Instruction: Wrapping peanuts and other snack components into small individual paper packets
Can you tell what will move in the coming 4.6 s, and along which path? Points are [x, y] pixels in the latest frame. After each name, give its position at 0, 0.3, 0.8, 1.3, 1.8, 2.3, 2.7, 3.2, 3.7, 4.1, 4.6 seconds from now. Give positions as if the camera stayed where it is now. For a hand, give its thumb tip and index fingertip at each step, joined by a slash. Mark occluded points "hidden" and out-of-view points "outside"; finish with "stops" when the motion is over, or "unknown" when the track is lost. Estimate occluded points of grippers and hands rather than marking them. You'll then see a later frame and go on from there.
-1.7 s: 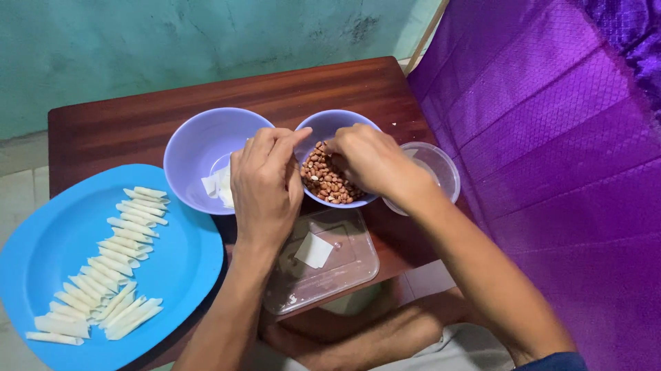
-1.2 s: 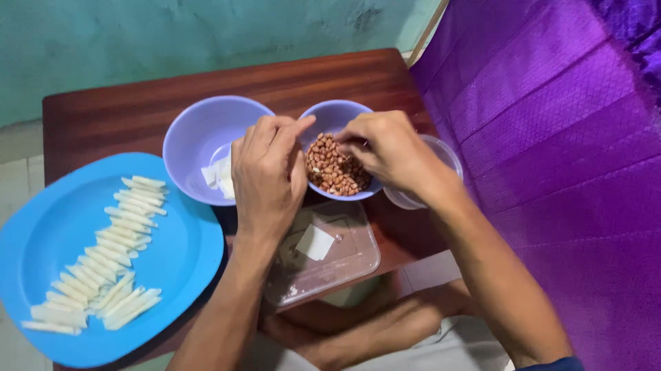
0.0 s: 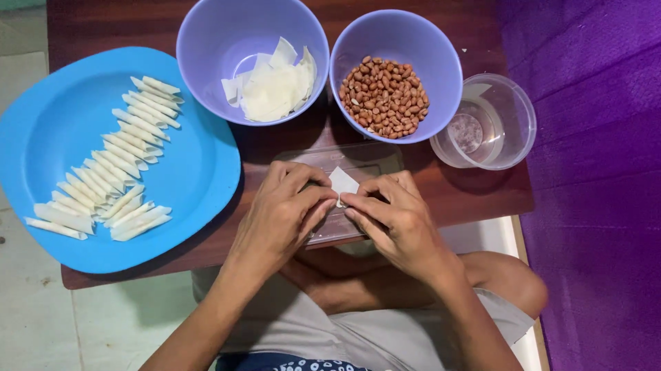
right hand: [351, 209]/[343, 201] [350, 202]/[342, 198] [350, 199]/[346, 199] [351, 207]/[346, 201] [352, 213]/[347, 210] [349, 206]/[343, 202] [346, 204]/[343, 200] [349, 205]/[341, 200] [347, 195]/[345, 195] [349, 200]/[346, 198] [351, 201]/[346, 196]

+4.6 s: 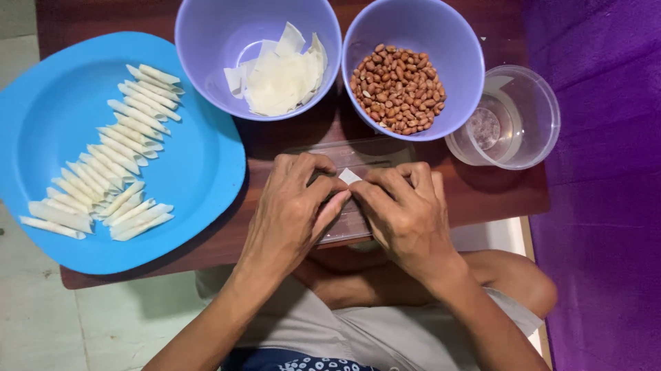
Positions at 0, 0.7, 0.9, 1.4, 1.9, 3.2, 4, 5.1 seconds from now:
small white square wrapper: [349, 177] [345, 175] [341, 176] [390, 208] [412, 199] [453, 189] [455, 207] [458, 211]
left hand: [347, 194]/[344, 191] [331, 178]/[334, 170] [321, 171]/[328, 161] [386, 219]/[398, 199] [418, 214]/[409, 206] [459, 192]/[455, 204] [457, 208]/[453, 222] [461, 222]/[449, 223]
right hand: [360, 195]/[356, 190] [361, 188]/[351, 185] [353, 181]/[351, 182] [390, 201]/[378, 218] [424, 209]/[410, 199] [489, 200]/[488, 199] [502, 225]/[495, 218] [486, 232]/[472, 217]

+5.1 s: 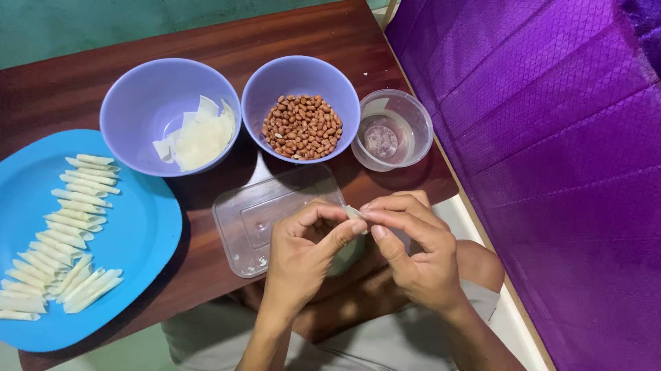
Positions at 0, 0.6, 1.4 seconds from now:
small white square wrapper: [354, 215] [344, 220] [268, 216]
left hand: [361, 224]/[353, 227] [358, 231]/[341, 226] [276, 225]/[276, 216]
right hand: [376, 226]/[364, 217] [365, 236]/[349, 226] [278, 223]/[279, 219]

